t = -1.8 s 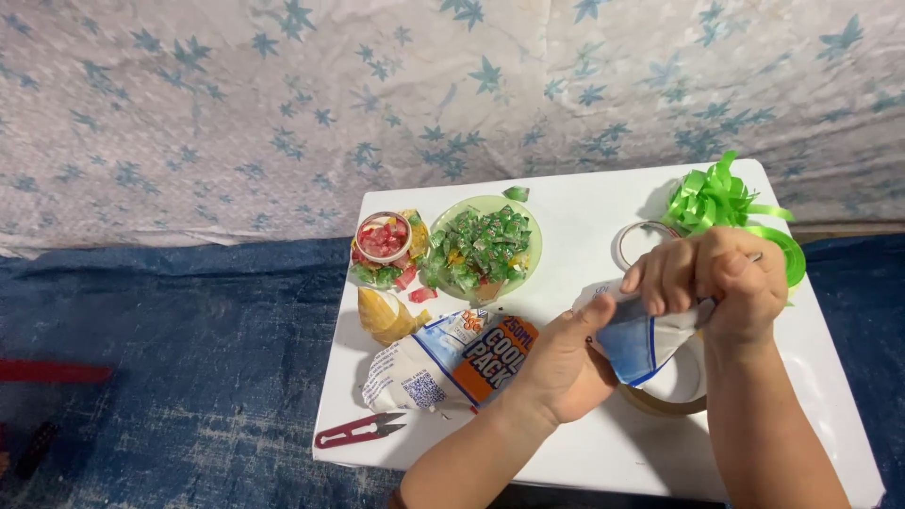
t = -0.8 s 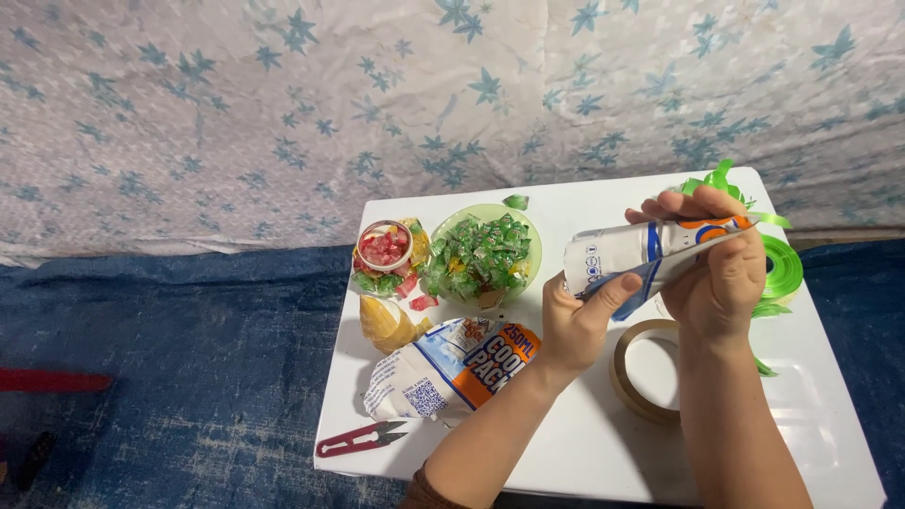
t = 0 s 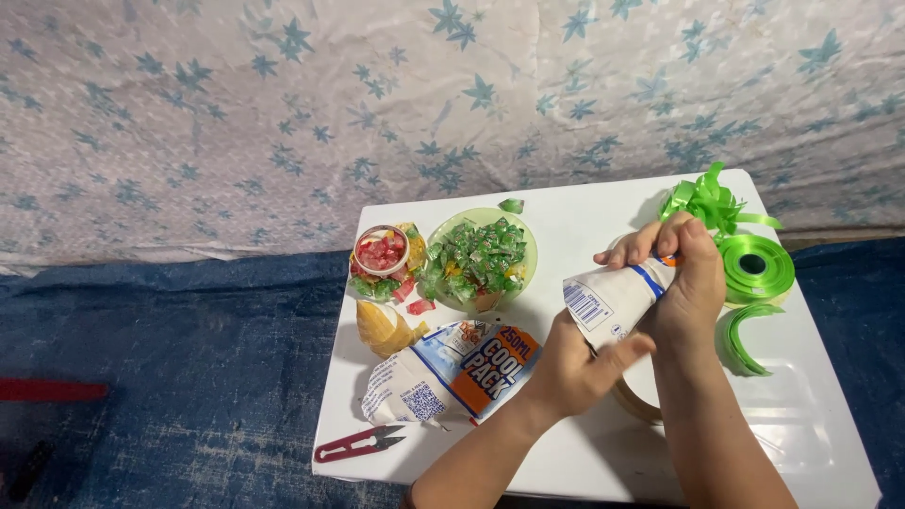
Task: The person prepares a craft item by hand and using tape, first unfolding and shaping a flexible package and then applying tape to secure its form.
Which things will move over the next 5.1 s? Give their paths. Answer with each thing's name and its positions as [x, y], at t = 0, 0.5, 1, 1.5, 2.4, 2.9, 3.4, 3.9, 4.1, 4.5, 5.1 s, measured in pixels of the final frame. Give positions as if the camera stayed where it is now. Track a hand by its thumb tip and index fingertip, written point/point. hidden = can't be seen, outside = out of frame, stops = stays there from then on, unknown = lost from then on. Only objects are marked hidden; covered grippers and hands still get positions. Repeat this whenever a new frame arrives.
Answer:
white and blue carton cone: [617, 297] [615, 303] [642, 243] [669, 256] [679, 271] [628, 293] [604, 279] [609, 272] [627, 272] [625, 268] [665, 240]
left hand: [640, 345]/[644, 313] [641, 333]/[643, 296] [646, 299]/[628, 299] [639, 282]/[629, 306] [661, 342]/[672, 270] [643, 324]/[644, 309] [640, 285]/[625, 287] [613, 301]/[616, 264] [638, 316]/[643, 268] [660, 297]/[635, 318] [641, 277]/[643, 274]
right hand: [701, 225]/[674, 255] [682, 212]/[657, 251] [709, 180]/[663, 200] [721, 195]/[695, 204] [780, 220]/[726, 229] [726, 265]/[673, 267] [699, 223]/[649, 236] [679, 204]/[637, 223] [694, 197]/[665, 223] [693, 201]/[662, 222] [740, 178]/[711, 195]

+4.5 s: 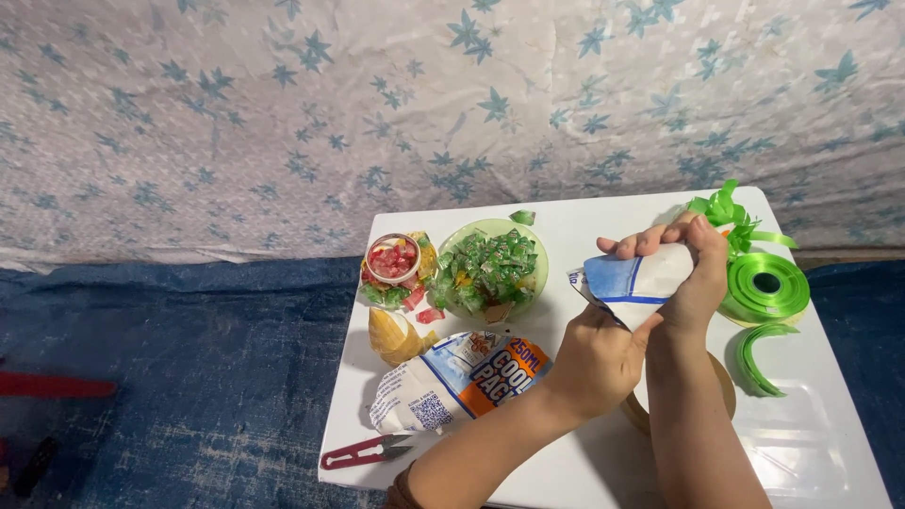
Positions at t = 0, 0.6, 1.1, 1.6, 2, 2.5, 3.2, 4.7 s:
white and blue carton cone: [635, 281] [675, 254] [718, 278] [741, 281] [714, 275] [708, 276] [620, 300] [779, 317]
flat Cool Pack carton piece: [458, 382] [458, 382] [458, 382] [464, 390] [459, 386] [479, 405] [452, 398] [452, 398]
brown packing tape roll: [673, 387] [673, 387] [673, 387] [673, 387] [673, 387] [673, 387] [673, 387] [629, 333]
left hand: [669, 310]/[644, 331] [651, 290]/[653, 288] [698, 392]/[715, 328] [430, 402]/[391, 384] [409, 376]/[397, 367] [414, 393]/[403, 380] [606, 346]/[597, 288] [611, 338]/[607, 347]
right hand: [704, 216]/[672, 237] [751, 195]/[721, 211] [769, 218]/[764, 231] [799, 216]/[793, 237] [767, 212]/[758, 223] [755, 210]/[745, 226] [681, 265]/[686, 276] [872, 239]/[847, 232]

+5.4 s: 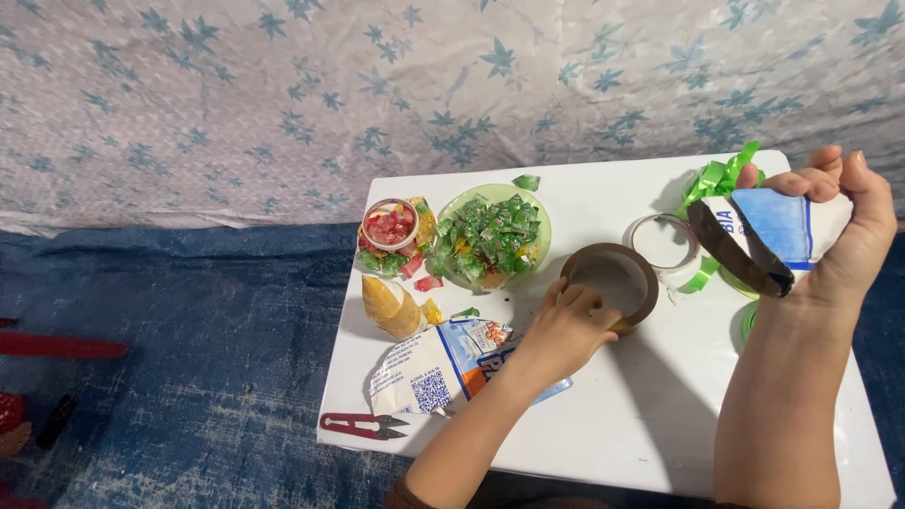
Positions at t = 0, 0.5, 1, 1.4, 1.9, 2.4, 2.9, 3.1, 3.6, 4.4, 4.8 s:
white and blue carton cone: [775, 236] [603, 306] [746, 357] [692, 345] [637, 344] [670, 353] [657, 368] [672, 373] [652, 358] [642, 362] [752, 357]
brown packing tape roll: [609, 287] [610, 286] [610, 284] [584, 263] [582, 264] [641, 242] [598, 286] [581, 274] [579, 287] [578, 274] [633, 326]
left hand: [610, 334]/[611, 319] [558, 281]/[581, 287] [580, 315]/[590, 312] [540, 243]/[568, 233] [543, 231]/[560, 232] [585, 284]/[614, 267] [566, 277]/[586, 272] [550, 271]/[566, 251] [528, 263]/[556, 255] [626, 321]/[604, 276] [588, 358]/[582, 365]
right hand: [860, 161]/[840, 155] [616, 265]/[599, 252] [726, 291]/[710, 279] [669, 290]/[656, 253] [619, 298]/[613, 286] [708, 265]/[676, 263] [640, 314]/[615, 291] [630, 333]/[609, 291] [622, 316]/[617, 309] [626, 302]/[611, 285] [687, 331]/[672, 319]

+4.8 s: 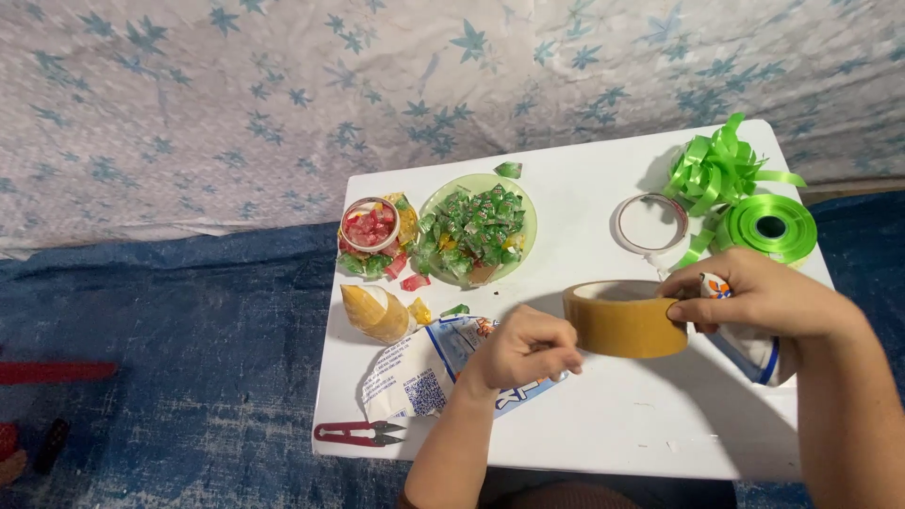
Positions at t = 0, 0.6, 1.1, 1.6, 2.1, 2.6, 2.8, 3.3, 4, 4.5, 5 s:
white and blue carton cone: [749, 344] [708, 326] [647, 347] [702, 371] [646, 368] [648, 377] [653, 382] [647, 385] [652, 384] [664, 383] [660, 388]
brown packing tape roll: [625, 318] [602, 266] [619, 271] [593, 349] [584, 280] [583, 284] [584, 289] [581, 292] stops
left hand: [579, 359]/[574, 365] [585, 310]/[554, 277] [584, 302]/[582, 272] [587, 310]/[599, 305] [560, 305]/[560, 297] [550, 307]/[547, 293] [550, 308]/[546, 299] [546, 308]/[544, 296] [550, 302]/[554, 284] [549, 314]/[554, 305] [548, 312]/[550, 306]
right hand: [681, 320]/[666, 308] [671, 244]/[660, 280] [640, 286]/[627, 285] [654, 367]/[623, 321] [584, 345]/[621, 354] [586, 344]/[608, 353] [587, 349]/[602, 351] [582, 349]/[608, 359] [580, 343]/[612, 360] [588, 348]/[619, 359] [584, 351]/[616, 360]

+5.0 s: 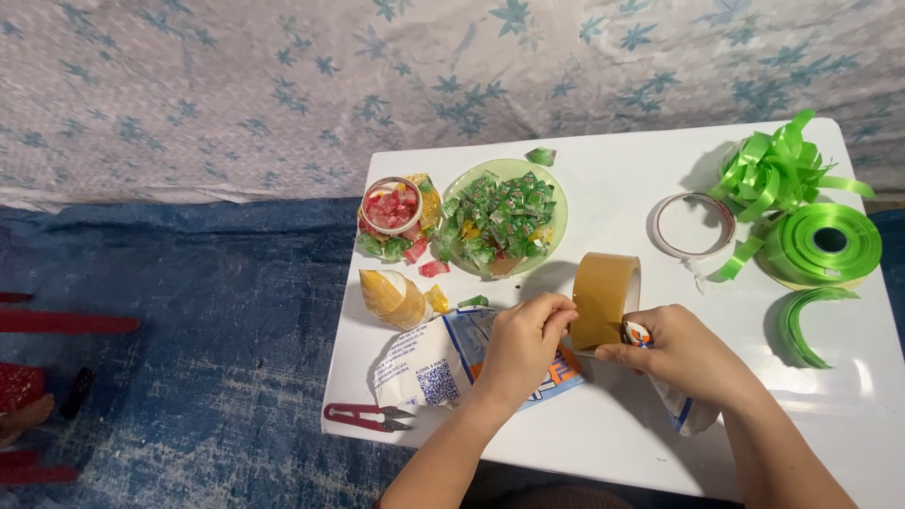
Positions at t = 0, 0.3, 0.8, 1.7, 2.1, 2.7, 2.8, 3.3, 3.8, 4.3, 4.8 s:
white and blue carton cone: [683, 404] [683, 399] [682, 401] [681, 406] [681, 403] [678, 400] [678, 400] [679, 401] [676, 398] [673, 400] [666, 390]
left hand: [568, 315]/[570, 308] [569, 317]/[568, 295] [568, 313]/[567, 304] [575, 313]/[574, 315] [577, 309]/[576, 303] [579, 308]/[573, 299] [577, 309]/[574, 299] [575, 308]/[572, 295] [568, 302]/[569, 291] [566, 295]/[565, 303] [587, 312]/[569, 286]
right hand: [604, 357]/[637, 370] [606, 353]/[636, 368] [603, 352]/[633, 368] [596, 360]/[631, 375] [598, 353]/[631, 368] [597, 351]/[629, 366] [598, 350]/[632, 367] [600, 350]/[636, 366] [597, 349]/[633, 367] [594, 351]/[630, 369] [594, 336]/[627, 360]

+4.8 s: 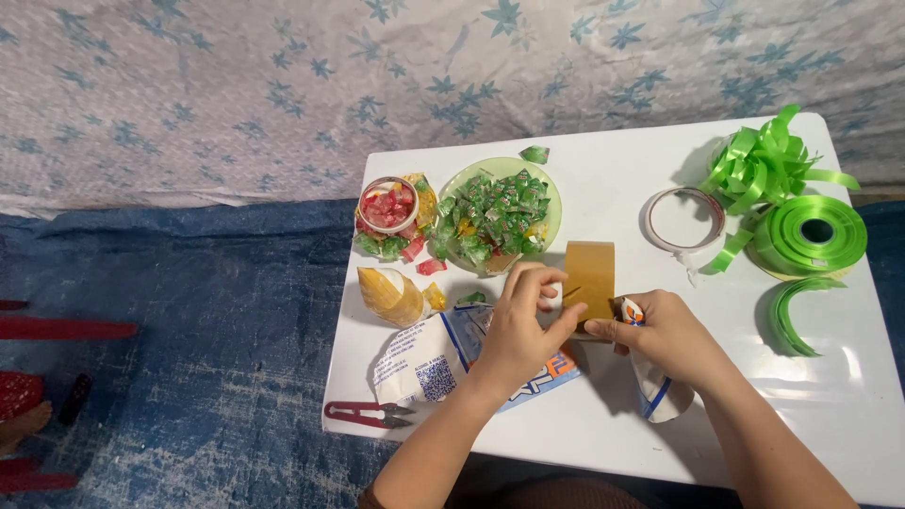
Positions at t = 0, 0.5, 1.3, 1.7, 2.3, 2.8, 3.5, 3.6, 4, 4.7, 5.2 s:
white and blue carton cone: [658, 382] [669, 363] [629, 351] [643, 365] [646, 361] [646, 359] [643, 358] [643, 360] [649, 358] stops
brown packing tape roll: [588, 288] [592, 294] [620, 278] [620, 293] [630, 286] stops
left hand: [579, 306]/[561, 281] [576, 288]/[581, 292] [596, 299]/[590, 286] [600, 308]/[597, 312] [602, 312]/[597, 320] [601, 307]/[597, 317] [601, 310]/[597, 321] [598, 310]/[594, 320] [598, 304]/[592, 301] [599, 279]/[598, 300] [617, 293]/[617, 259]
right hand: [587, 330]/[620, 353] [638, 253]/[641, 335] [635, 243]/[633, 297] [627, 254]/[636, 322] [621, 257]/[629, 312] [623, 255]/[632, 311] [626, 255]/[635, 299] [623, 257]/[632, 302] [624, 253]/[638, 300] [624, 251]/[635, 303] [631, 251]/[644, 303]

